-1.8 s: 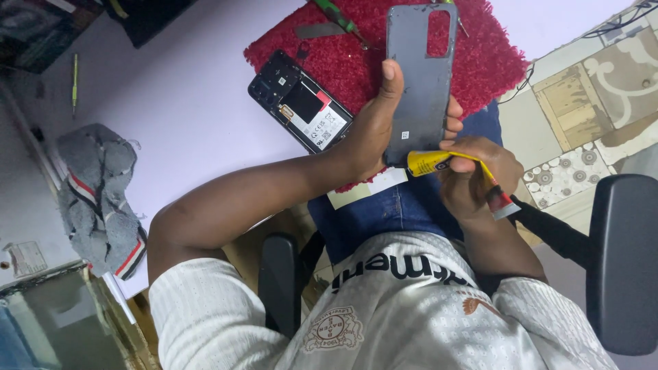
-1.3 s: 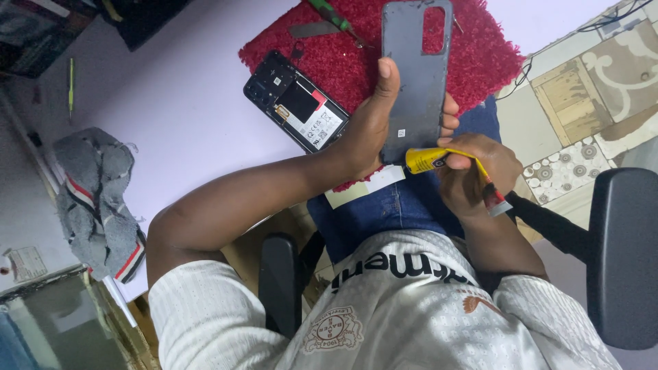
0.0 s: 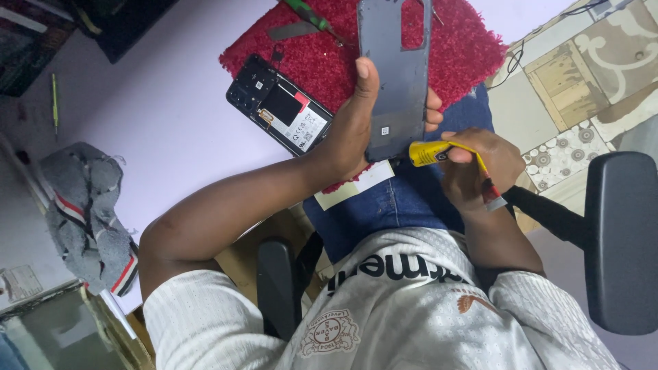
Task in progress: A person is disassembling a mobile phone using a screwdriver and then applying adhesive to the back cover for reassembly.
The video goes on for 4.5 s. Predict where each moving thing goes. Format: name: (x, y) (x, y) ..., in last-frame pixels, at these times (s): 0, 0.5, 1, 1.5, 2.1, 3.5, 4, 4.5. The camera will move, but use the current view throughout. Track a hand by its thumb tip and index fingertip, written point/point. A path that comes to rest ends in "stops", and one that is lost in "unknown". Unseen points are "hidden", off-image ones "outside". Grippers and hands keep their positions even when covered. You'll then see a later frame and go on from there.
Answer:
gray phone back cover: (396, 76) (395, 78) (394, 76) (396, 76) (397, 76) (382, 72) (388, 71) (383, 68)
yellow adhesive tube: (454, 151) (462, 151) (469, 148) (478, 144) (523, 42) (465, 30) stops
left hand: (359, 67)/(437, 99) (359, 68)/(436, 99) (359, 66)/(436, 97) (362, 66)/(437, 100) (364, 64)/(436, 96) (357, 63)/(424, 87) (385, 76)/(423, 87) (389, 72)/(432, 89)
right hand: (445, 150)/(448, 137) (457, 150)/(454, 140) (472, 150)/(465, 134) (490, 151)/(473, 132) (510, 52)/(515, 47) (412, 148)/(414, 142) (434, 165)/(425, 171) (482, 211)/(475, 215)

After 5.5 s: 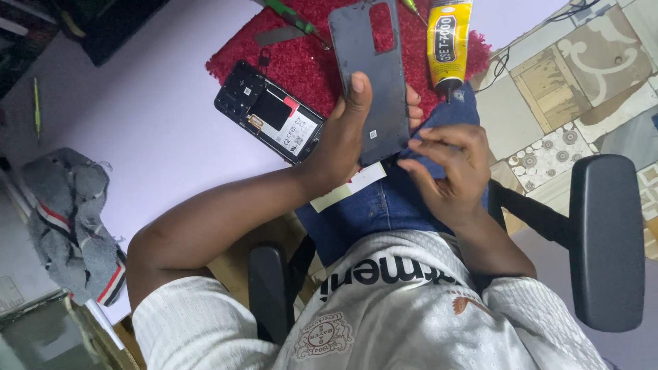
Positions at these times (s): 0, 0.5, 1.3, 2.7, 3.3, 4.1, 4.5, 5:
yellow adhesive tube: (448, 40) (448, 40) (453, 59) (467, 126) (457, 132) (446, 131) (450, 129) (454, 130)
left hand: (356, 80)/(411, 99) (356, 80)/(412, 100) (333, 74)/(410, 101) (366, 80)/(405, 74) (354, 74)/(399, 68) (348, 68)/(394, 64) (349, 69)/(403, 72) (376, 65)/(402, 67)
right hand: (401, 160)/(416, 144) (429, 152)/(449, 122) (438, 39)/(451, 8) (453, 122)/(423, 117) (450, 127)/(419, 123) (448, 124)/(422, 121) (449, 124)/(422, 124) (453, 130)/(429, 127)

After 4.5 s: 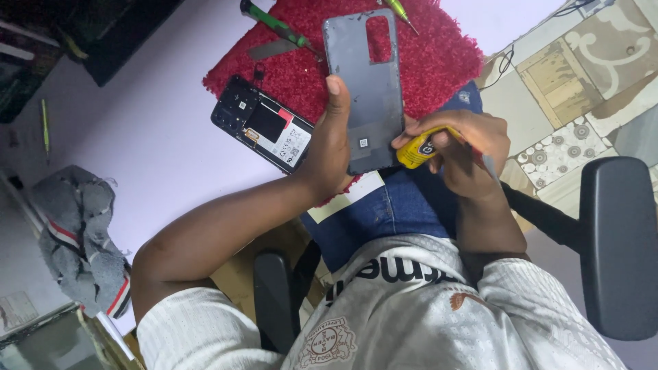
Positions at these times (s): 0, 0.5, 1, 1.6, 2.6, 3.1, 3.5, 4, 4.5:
gray phone back cover: (367, 91) (367, 93) (367, 91) (371, 99) (367, 107) (363, 109) stops
yellow adhesive tube: (437, 139) (441, 140) (448, 138) (467, 151) (396, 203) (394, 197) (393, 195) (391, 189) (392, 184)
left hand: (334, 82)/(393, 80) (359, 78)/(391, 75) (326, 85)/(402, 100) (323, 87)/(422, 106) (333, 85)/(392, 89) (332, 89)/(393, 119) (332, 89)/(398, 123) (334, 91)/(396, 125) (326, 92)/(397, 121)
right hand: (438, 133)/(413, 132) (442, 139)/(419, 135) (445, 133)/(422, 131) (463, 153)/(436, 129) (396, 202)/(392, 183) (395, 196)/(393, 179) (392, 191)/(394, 177) (395, 183)/(394, 173) (400, 183)/(395, 169)

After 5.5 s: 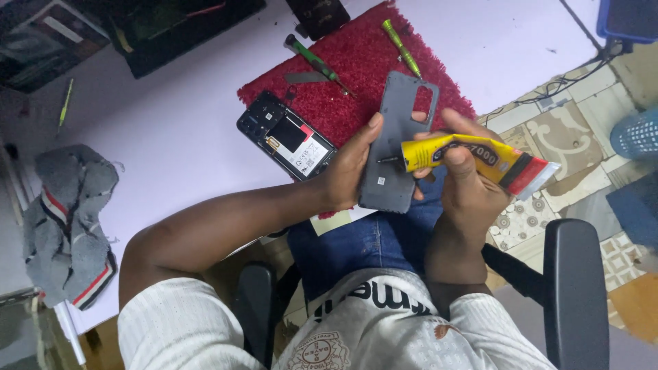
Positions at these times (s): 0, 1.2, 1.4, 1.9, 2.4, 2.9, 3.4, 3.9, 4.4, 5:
yellow adhesive tube: (471, 154) (411, 198) (411, 195) (471, 167) (476, 138) (454, 122) (452, 142) (430, 160) (417, 179) (405, 180)
left hand: (376, 113)/(424, 116) (378, 120)/(430, 127) (381, 124)/(430, 125) (382, 111)/(431, 126) (383, 99)/(432, 152) (380, 104)/(423, 144) (377, 106)/(432, 137) (375, 104)/(432, 137) (380, 111)/(431, 132) (382, 107)/(434, 126)
right hand: (451, 150)/(446, 113) (396, 206)/(406, 182) (402, 210)/(412, 175) (490, 167)/(482, 131) (490, 129)/(492, 108) (529, 129)/(468, 118) (444, 155)/(448, 121) (422, 165)/(429, 152) (417, 182)/(415, 175) (414, 180)/(406, 177)

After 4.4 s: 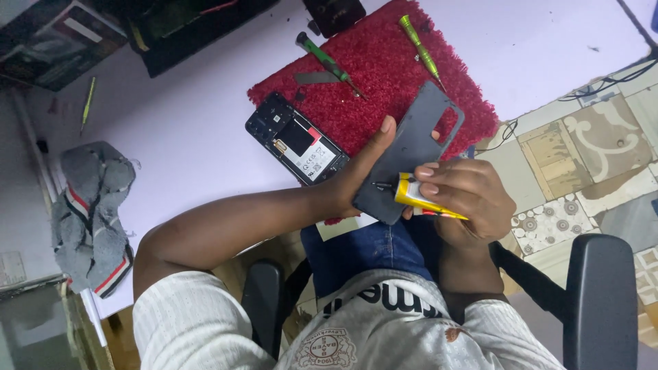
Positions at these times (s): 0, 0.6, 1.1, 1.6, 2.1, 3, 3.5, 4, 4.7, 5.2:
yellow adhesive tube: (422, 198) (409, 199) (411, 194) (413, 191) (416, 186) (417, 185) (423, 177) (433, 170) (444, 161) (457, 154)
left hand: (387, 124)/(442, 145) (389, 119)/(447, 138) (387, 123)/(445, 143) (388, 125)/(445, 144) (383, 126)/(441, 140) (381, 124)/(443, 141) (372, 119)/(442, 153) (382, 119)/(441, 168) (381, 123)/(439, 172) (386, 124)/(445, 170)
right hand: (421, 202)/(420, 193) (418, 201)/(410, 195) (421, 192)/(410, 190) (416, 186)/(411, 186) (420, 180)/(418, 184) (425, 180)/(418, 180) (426, 174)/(423, 172) (432, 176)/(436, 166) (435, 174)/(448, 154) (447, 163)/(460, 146)

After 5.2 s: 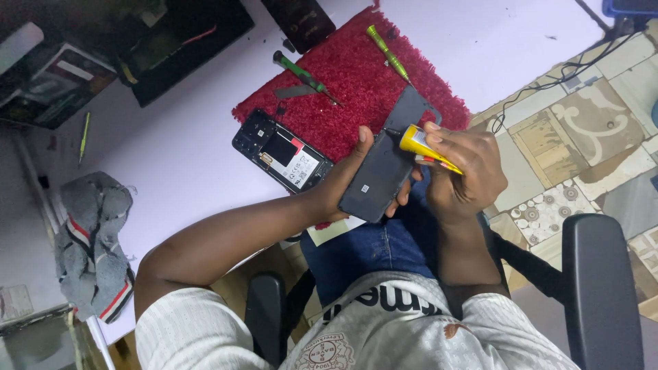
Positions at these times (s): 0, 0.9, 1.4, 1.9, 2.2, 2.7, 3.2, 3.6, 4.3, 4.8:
gray phone back cover: (388, 153) (402, 143) (390, 151) (400, 156) (398, 156) (400, 157) (401, 159) (402, 160) (403, 162) (404, 165)
yellow adhesive tube: (424, 147) (433, 140) (438, 152) (433, 149) (430, 148) (435, 147) (439, 146) (443, 143) (449, 142) (460, 138)
left hand: (358, 126)/(420, 165) (351, 132)/(412, 132) (349, 133)/(421, 164) (357, 128)/(421, 184) (358, 128)/(420, 185) (362, 132)/(418, 190) (366, 134)/(419, 192) (367, 136)/(421, 194) (367, 143)/(420, 197) (373, 142)/(420, 199)
right hand: (415, 156)/(427, 140) (425, 150)/(437, 133) (428, 168)/(442, 149) (437, 153)/(436, 147) (434, 150)/(431, 143) (438, 149)/(437, 143) (441, 148)/(440, 143) (438, 146)/(446, 139) (442, 147)/(455, 138) (451, 145)/(466, 133)

